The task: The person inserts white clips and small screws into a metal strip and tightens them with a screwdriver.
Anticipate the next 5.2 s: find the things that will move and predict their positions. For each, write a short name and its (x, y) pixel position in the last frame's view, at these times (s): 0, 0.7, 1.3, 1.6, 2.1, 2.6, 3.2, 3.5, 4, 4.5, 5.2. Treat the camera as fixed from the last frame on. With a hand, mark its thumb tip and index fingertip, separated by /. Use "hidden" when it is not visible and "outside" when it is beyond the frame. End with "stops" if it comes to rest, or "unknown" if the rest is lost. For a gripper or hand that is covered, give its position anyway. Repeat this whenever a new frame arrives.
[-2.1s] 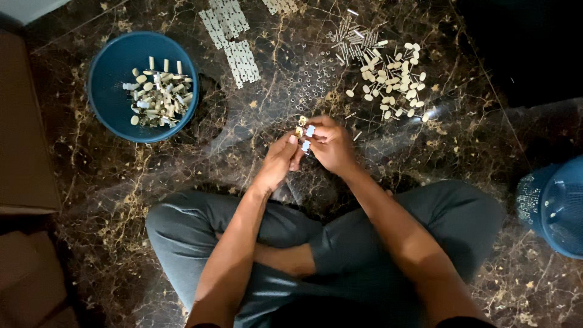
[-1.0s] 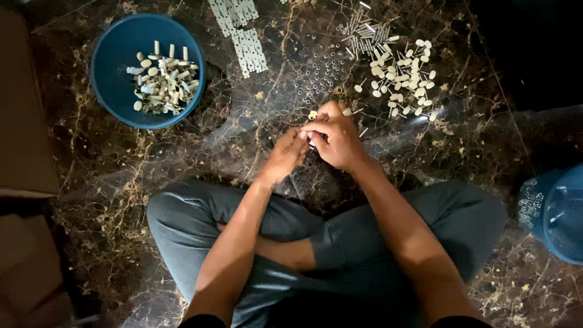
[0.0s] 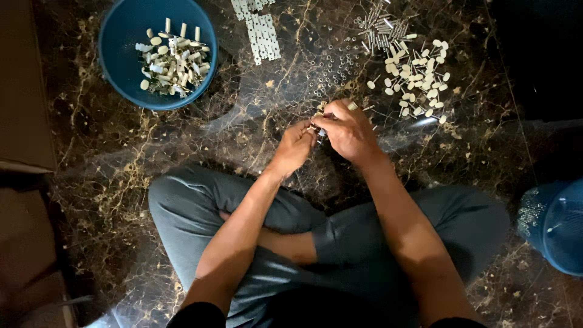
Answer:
brass metal strip with white fittings: (317, 121) (309, 116) (297, 109) (300, 109) (301, 108) (302, 109) (301, 108) (299, 108) (295, 104) stops
black-handled screwdriver: (326, 146) (326, 146) (321, 139) (338, 109) (323, 123) (323, 123) (323, 124) (321, 126) stops
left hand: (310, 130)/(320, 129) (303, 129)/(314, 129) (293, 123)/(301, 119) (293, 128)/(300, 121) (292, 125)/(298, 116) (294, 126)/(298, 115) (295, 128)/(286, 107) (295, 127)/(285, 105) (291, 129)/(278, 101) stops
right hand: (325, 120)/(314, 122) (342, 104)/(332, 99) (328, 143)/(317, 128) (344, 124)/(335, 106) (329, 135)/(320, 123) (328, 136)/(318, 126) (328, 137)/(317, 126) (325, 133)/(318, 123) (325, 125)/(322, 125) (315, 138)/(325, 123) (314, 133)/(323, 124)

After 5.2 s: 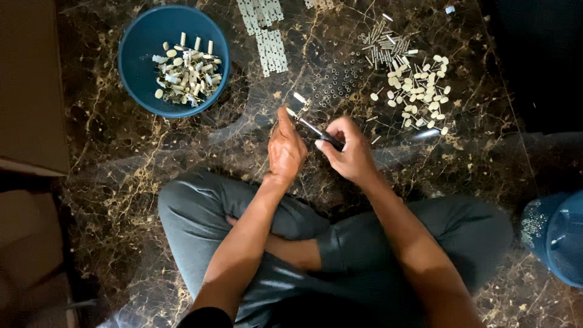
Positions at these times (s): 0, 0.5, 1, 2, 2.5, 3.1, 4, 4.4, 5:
brass metal strip with white fittings: (299, 111) (301, 112) (300, 112) (299, 114) (287, 107) (293, 104) (303, 103) (312, 102) (319, 109)
black-handled screwdriver: (322, 135) (326, 135) (323, 135) (324, 136) (335, 137) (332, 150) stops
small white plastic clip: (449, 9) (449, 9) (449, 9) (449, 9) (449, 9) (449, 9) (412, 68) (387, 108) (331, 134)
left hand: (293, 134)/(280, 110) (296, 134)/(283, 110) (297, 136)/(282, 111) (296, 132)/(284, 109) (289, 119)/(290, 109) (294, 116)/(297, 114) (305, 114)/(307, 113) (319, 128)/(316, 112) (315, 134)/(322, 117)
right hand: (318, 141)/(327, 132) (330, 134)/(324, 145) (317, 140)/(324, 131) (324, 132)/(318, 140) (332, 139)/(333, 137) (367, 96)/(367, 97) (458, 29)/(472, 9) (381, 108)/(383, 102) (329, 133)/(330, 127)

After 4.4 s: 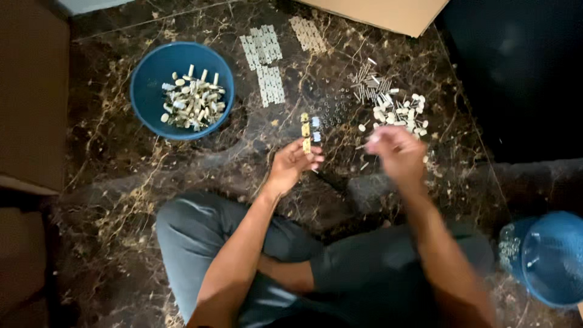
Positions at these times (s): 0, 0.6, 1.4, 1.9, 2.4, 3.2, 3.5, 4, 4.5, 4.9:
brass metal strip with white fittings: (307, 132) (313, 138) (315, 139) (313, 138) (311, 141) (308, 142) (305, 142) (313, 144) (307, 138) (305, 139)
small white plastic clip: (373, 139) (324, 160) (320, 160) (318, 162) (317, 162) (314, 166) (313, 163) (317, 166) (316, 157) (316, 158)
left hand: (313, 155)/(310, 141) (308, 160)/(315, 146) (305, 169)/(316, 148) (304, 161)/(314, 148) (305, 159)/(314, 155) (303, 163)/(310, 154) (300, 161)/(307, 152) (307, 163)/(314, 156) (307, 151)/(313, 150) (304, 152)/(311, 148)
right hand: (369, 139)/(370, 134) (322, 160)/(323, 155) (319, 159)/(319, 154) (317, 159)/(314, 158) (318, 163)/(315, 158) (315, 162)/(314, 159) (313, 167)/(312, 162) (321, 164)/(321, 173) (407, 78)/(400, 76) (411, 61)/(409, 55)

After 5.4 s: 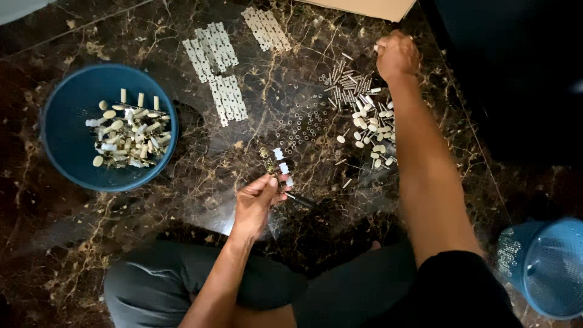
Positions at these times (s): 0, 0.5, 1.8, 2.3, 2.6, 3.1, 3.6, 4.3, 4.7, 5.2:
brass metal strip with white fittings: (271, 169) (263, 160) (273, 165) (277, 170) (278, 167) (283, 177) (284, 176) (280, 175) (277, 177) (280, 169)
small white plastic clip: (289, 181) (284, 173) (291, 177) (291, 182) (296, 180) (298, 192) (299, 192) (295, 188) (293, 190) (298, 184)
right hand: (383, 47)/(378, 44) (359, 122)/(365, 129) (383, 97)/(375, 98) (378, 103)/(377, 87) (337, 173)/(338, 159) (293, 185)/(291, 179) (294, 188)/(291, 182) (295, 189)/(285, 184) (282, 199)/(281, 184) (288, 199)/(288, 181)

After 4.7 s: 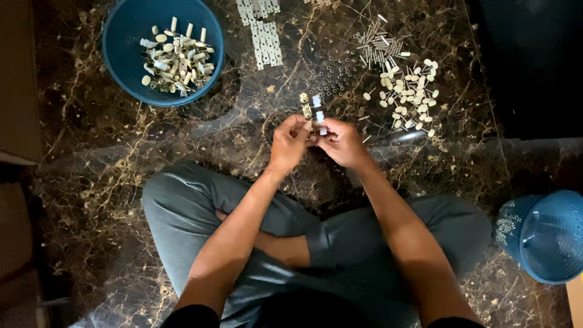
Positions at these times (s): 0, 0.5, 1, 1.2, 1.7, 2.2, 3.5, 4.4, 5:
left hand: (310, 123)/(312, 124) (307, 118)/(311, 120) (314, 120)/(317, 125) (310, 124)/(312, 130) (309, 119)/(296, 115) (305, 118)/(309, 121) (297, 117)/(305, 120) (301, 120)/(304, 125) (303, 122)/(305, 127)
right hand: (311, 138)/(311, 125) (316, 139)/(318, 124) (312, 139)/(310, 128) (313, 142)/(310, 130) (315, 144)/(312, 135) (314, 143)/(313, 130) (350, 144)/(346, 144) (315, 139)/(314, 138) (319, 140)/(316, 135)

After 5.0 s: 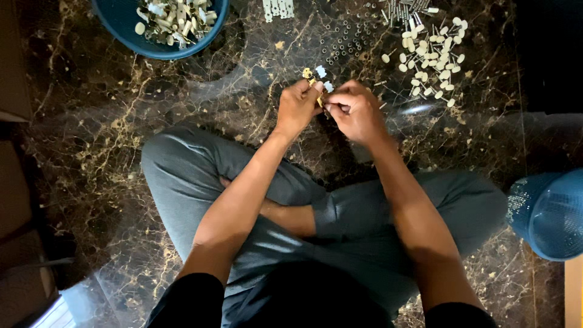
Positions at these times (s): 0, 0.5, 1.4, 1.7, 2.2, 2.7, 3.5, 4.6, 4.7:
brass metal strip with white fittings: (316, 90) (317, 91) (317, 94) (317, 93) (318, 92) (313, 89) (306, 79) (309, 84) (310, 84)
black-handled screwdriver: (338, 121) (338, 121) (338, 121) (338, 121) (338, 121) (338, 121) (362, 93) (339, 104) (339, 105)
left hand: (316, 85)/(318, 92) (313, 85)/(315, 93) (314, 87)/(314, 96) (313, 87)/(314, 95) (318, 87)/(317, 99) (312, 81)/(314, 91) (308, 73)/(310, 85) (310, 79)/(313, 86) (311, 79)/(314, 86)
right hand: (333, 106)/(330, 100) (332, 104)/(328, 99) (328, 108)/(330, 109) (331, 105)/(333, 115) (330, 106)/(329, 105) (349, 115)/(353, 106) (368, 112)/(357, 92) (348, 113)/(338, 103) (348, 113)/(338, 102)

